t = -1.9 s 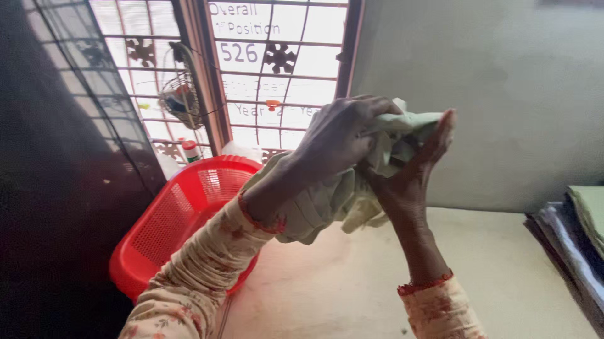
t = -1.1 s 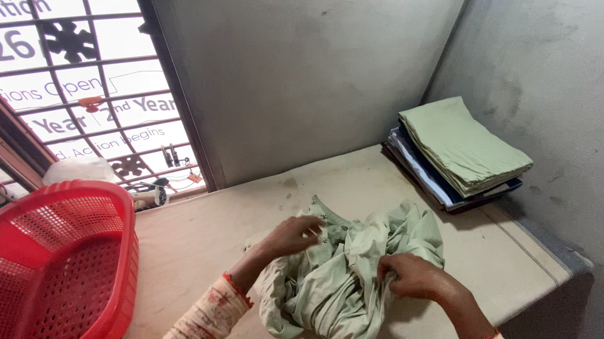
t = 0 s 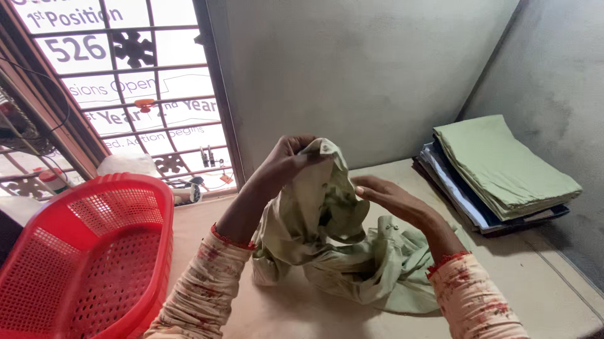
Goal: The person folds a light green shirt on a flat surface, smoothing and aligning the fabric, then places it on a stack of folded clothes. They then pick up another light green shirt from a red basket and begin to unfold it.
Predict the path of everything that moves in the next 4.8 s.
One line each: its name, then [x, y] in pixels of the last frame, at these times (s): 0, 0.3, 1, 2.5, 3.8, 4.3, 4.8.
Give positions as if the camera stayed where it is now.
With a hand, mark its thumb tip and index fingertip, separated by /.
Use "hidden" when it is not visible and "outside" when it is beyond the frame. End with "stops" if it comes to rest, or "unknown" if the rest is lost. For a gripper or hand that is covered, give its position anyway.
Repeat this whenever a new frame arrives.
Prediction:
light green button-up shirt: [332, 240] [335, 238] [325, 243] [317, 263] [311, 263] [311, 273] [309, 282]
left hand: [327, 153]/[335, 149] [309, 133]/[320, 129] [280, 170]/[283, 172] [281, 219]/[284, 217] [291, 209]/[291, 208] [294, 212]/[296, 211] [299, 223]/[301, 223]
right hand: [363, 192]/[363, 175] [361, 197]/[357, 191] [378, 137]/[374, 146] [309, 219]/[307, 220] [305, 208]/[302, 206] [306, 212]/[308, 209] [306, 225]/[308, 221]

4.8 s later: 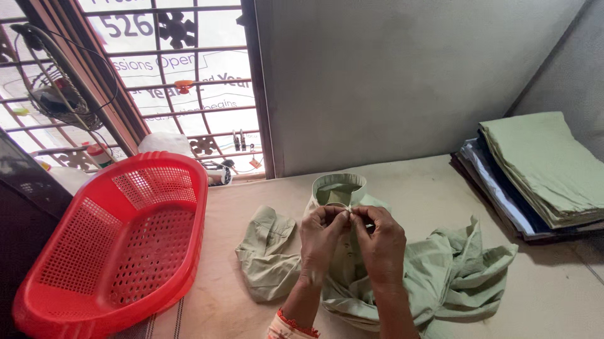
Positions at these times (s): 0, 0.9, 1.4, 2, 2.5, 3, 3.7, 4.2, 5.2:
left hand: [343, 213]/[344, 212] [345, 221]/[350, 220] [349, 220]/[351, 219] [351, 221]/[351, 220] [351, 223]/[351, 222] [352, 224]/[352, 223] [355, 223]/[355, 221] [356, 225]/[355, 223] [350, 224]/[356, 224]
right hand: [354, 215]/[356, 211] [362, 223]/[363, 220] [360, 222]/[361, 217] [362, 222]/[362, 219] [362, 223]/[363, 218] [362, 223]/[360, 219] [365, 225]/[366, 221] [367, 223]/[366, 219] [357, 230]/[358, 220]

